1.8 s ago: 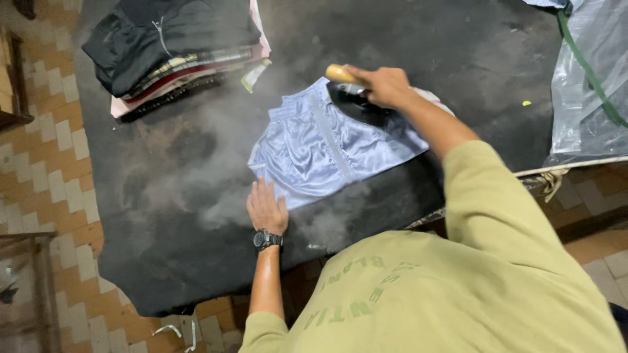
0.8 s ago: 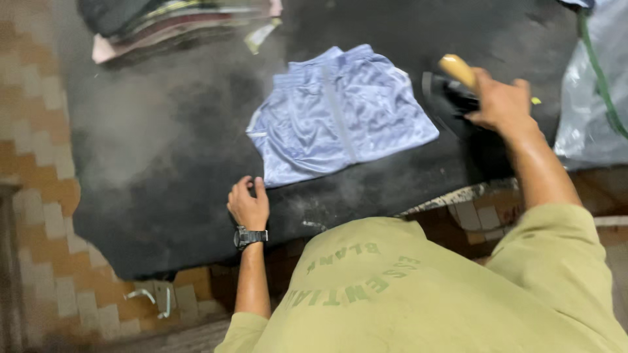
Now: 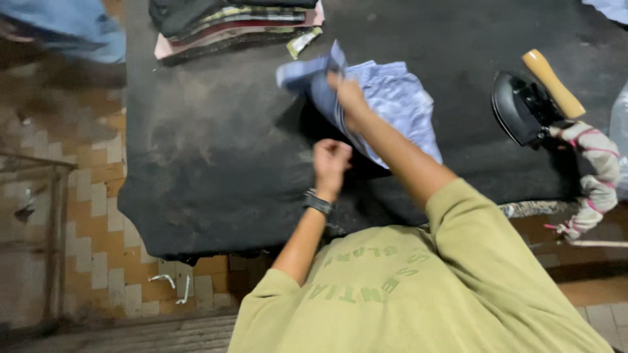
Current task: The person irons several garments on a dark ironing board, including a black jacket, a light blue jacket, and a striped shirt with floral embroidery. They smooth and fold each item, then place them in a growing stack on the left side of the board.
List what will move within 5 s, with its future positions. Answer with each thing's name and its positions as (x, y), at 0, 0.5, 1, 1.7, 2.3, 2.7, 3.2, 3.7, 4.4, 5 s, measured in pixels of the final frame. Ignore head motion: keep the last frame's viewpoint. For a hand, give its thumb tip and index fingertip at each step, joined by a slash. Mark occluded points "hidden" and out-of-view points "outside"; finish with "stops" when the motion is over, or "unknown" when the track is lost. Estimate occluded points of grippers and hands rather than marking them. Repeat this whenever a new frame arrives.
black steam iron with wooden handle: (530, 104) (530, 104) (530, 104) (523, 104) (395, 79) (420, 97) (426, 119) (401, 147) (345, 96) (327, 149)
light blue satin zip jacket: (378, 108) (379, 76) (379, 123) (371, 128) stops
left hand: (344, 147)/(335, 139) (322, 151)/(329, 137) (336, 188)/(327, 165) (321, 157)/(308, 141) (395, 197)/(397, 171) (362, 189)/(357, 170) (303, 193)/(295, 192) (303, 189)/(297, 188) (305, 197)/(296, 188) (289, 192)/(287, 185)
right hand: (331, 73)/(325, 76) (476, 89)/(464, 74) (463, 145)/(479, 138) (529, 101)/(553, 98) (399, 79)/(395, 46) (421, 92)/(416, 62) (442, 123)/(426, 87) (424, 150)/(395, 123) (357, 92)/(330, 67) (339, 145)/(303, 132)

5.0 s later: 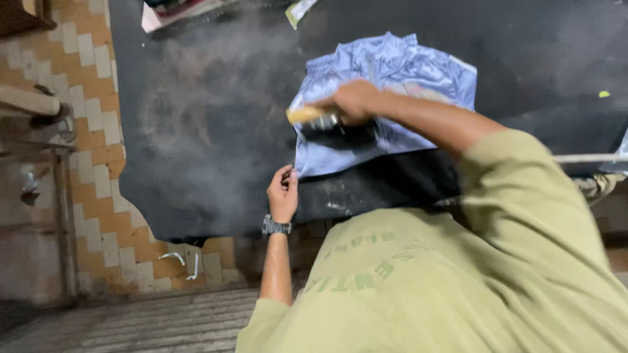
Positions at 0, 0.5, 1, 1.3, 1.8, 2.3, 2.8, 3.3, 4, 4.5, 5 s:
black steam iron with wooden handle: (332, 127) (371, 101) (401, 118) (440, 78) (482, 77) (544, 57) stops
light blue satin zip jacket: (381, 98) (381, 98) (381, 98) (381, 98) (381, 98) (381, 98) (380, 103) outside outside outside outside
left hand: (292, 172)/(290, 165) (335, 153)/(324, 122) (327, 156)/(316, 125) (326, 154)/(310, 125) (327, 156)/(309, 126) (316, 139)/(287, 127) (318, 138)/(315, 145) outside outside outside (396, 141)/(379, 119)
right hand: (343, 122)/(306, 109) (380, 98)/(346, 71) (419, 115)/(388, 92) (446, 81)/(437, 37) (486, 95)/(495, 46) (476, 95)/(495, 87) (473, 102)/(469, 103) outside outside (361, 156)/(362, 149) (375, 181)/(378, 176)

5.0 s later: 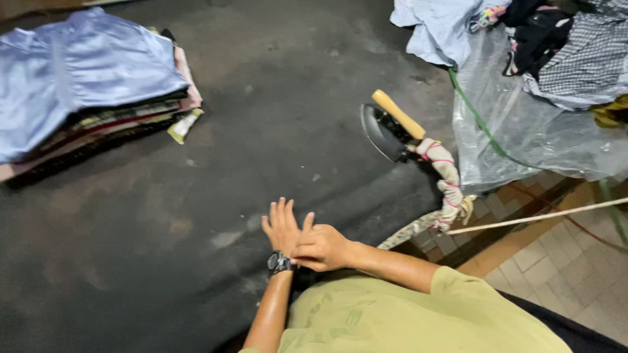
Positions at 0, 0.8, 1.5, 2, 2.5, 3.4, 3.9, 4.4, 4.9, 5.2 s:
striped shirt with floral embroidery: (442, 24) (454, 7) (398, 171) (444, 297) (267, 251) (272, 258) (348, 220) (265, 118) (267, 176) (269, 174)
left hand: (308, 214)/(287, 198) (291, 223)/(274, 215) (200, 186)/(199, 176) (143, 153)/(113, 138) (187, 254)/(155, 244) (207, 250)/(181, 239) (130, 263)/(125, 221) (34, 204)/(29, 198) (252, 255)/(236, 248) (278, 249)/(268, 238)
right hand: (298, 262)/(299, 256) (417, 72)/(429, 56) (367, 295)/(353, 289) (397, 254)/(406, 243) (387, 200)/(390, 200) (318, 204)/(312, 194) (417, 100)/(419, 98) (426, 73)/(426, 67) (348, 216)/(346, 208) (318, 228)/(319, 218)

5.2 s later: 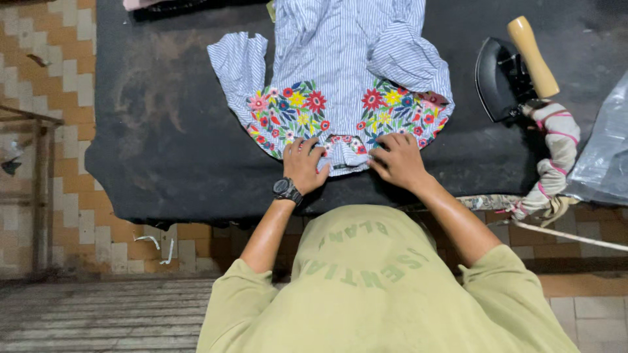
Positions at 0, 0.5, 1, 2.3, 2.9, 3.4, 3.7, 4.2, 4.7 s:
striped shirt with floral embroidery: (343, 69) (345, 70) (346, 66) (344, 105) (346, 105) (345, 121) (344, 127) (343, 135) (335, 137)
left hand: (326, 166)/(321, 152) (319, 154)/(321, 147) (319, 166)/(324, 156) outside (295, 174)/(291, 166) (270, 192)/(254, 187) (265, 191)/(264, 179) (285, 176)/(276, 176) (266, 195)/(259, 196)
right hand: (372, 162)/(377, 152) (359, 176)/(353, 165) (375, 173)/(366, 167) outside (410, 168)/(423, 174) (437, 188)/(447, 186) (436, 173)/(439, 173) (418, 151)/(429, 153) (408, 179)/(414, 176)

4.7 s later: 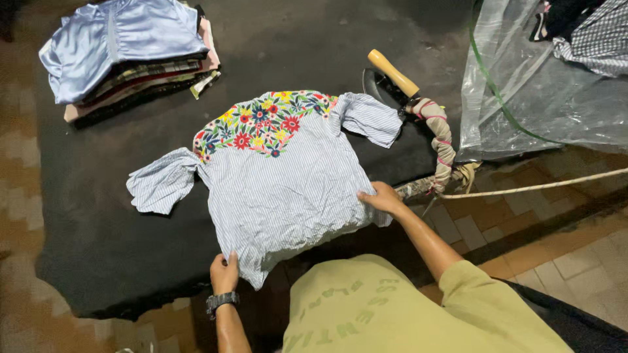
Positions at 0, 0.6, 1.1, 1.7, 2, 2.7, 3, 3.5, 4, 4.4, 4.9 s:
black steam iron with wooden handle: (387, 84) (387, 84) (387, 84) (387, 84) (387, 84) (387, 84) (387, 84) (387, 84) (387, 84) (390, 91) (314, 131)
striped shirt with floral embroidery: (283, 178) (292, 174) (299, 176) (296, 177) (300, 170) (291, 170) stops
left hand: (234, 251)/(228, 255) (242, 234)/(220, 233) (260, 152)/(235, 144) (250, 117)/(244, 124) (252, 138)/(241, 129) (248, 187)/(242, 184) (218, 170)/(232, 172) (245, 164)/(236, 167) (254, 177)/(247, 179) (274, 185)/(270, 187) (282, 174)/(289, 176)
right hand: (356, 194)/(361, 191) (354, 183)/(363, 167) (311, 121)/(319, 102) (290, 101)/(295, 98) (346, 130)/(345, 121) (376, 87)/(376, 83) (324, 115)/(316, 107) (320, 95)/(321, 96) (315, 157)/(307, 136) (407, 94)/(420, 85) (332, 118)/(330, 106)

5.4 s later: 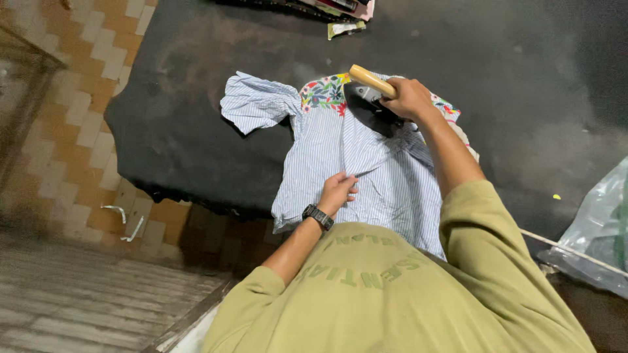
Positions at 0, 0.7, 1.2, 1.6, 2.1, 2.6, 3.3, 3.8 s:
black steam iron with wooden handle: (373, 104) (444, 107) (482, 137) (517, 135) stops
striped shirt with floral embroidery: (358, 159) (369, 161) (369, 161) (375, 160) (367, 163) (357, 160) (361, 163) (362, 163)
left hand: (355, 177)/(357, 178) (291, 173)/(284, 167) (243, 122)/(252, 126) (187, 85)/(192, 77) (330, 113)/(339, 103) (310, 87)/(299, 82) (308, 98)/(307, 93) (362, 108)/(360, 100)
right hand: (382, 103)/(385, 91) (451, 110)/(456, 99) (488, 151)/(505, 132) (478, 134)/(491, 131) (380, 151)/(382, 147) (396, 139)/(411, 120) (385, 159)/(388, 160) (386, 160)/(389, 159)

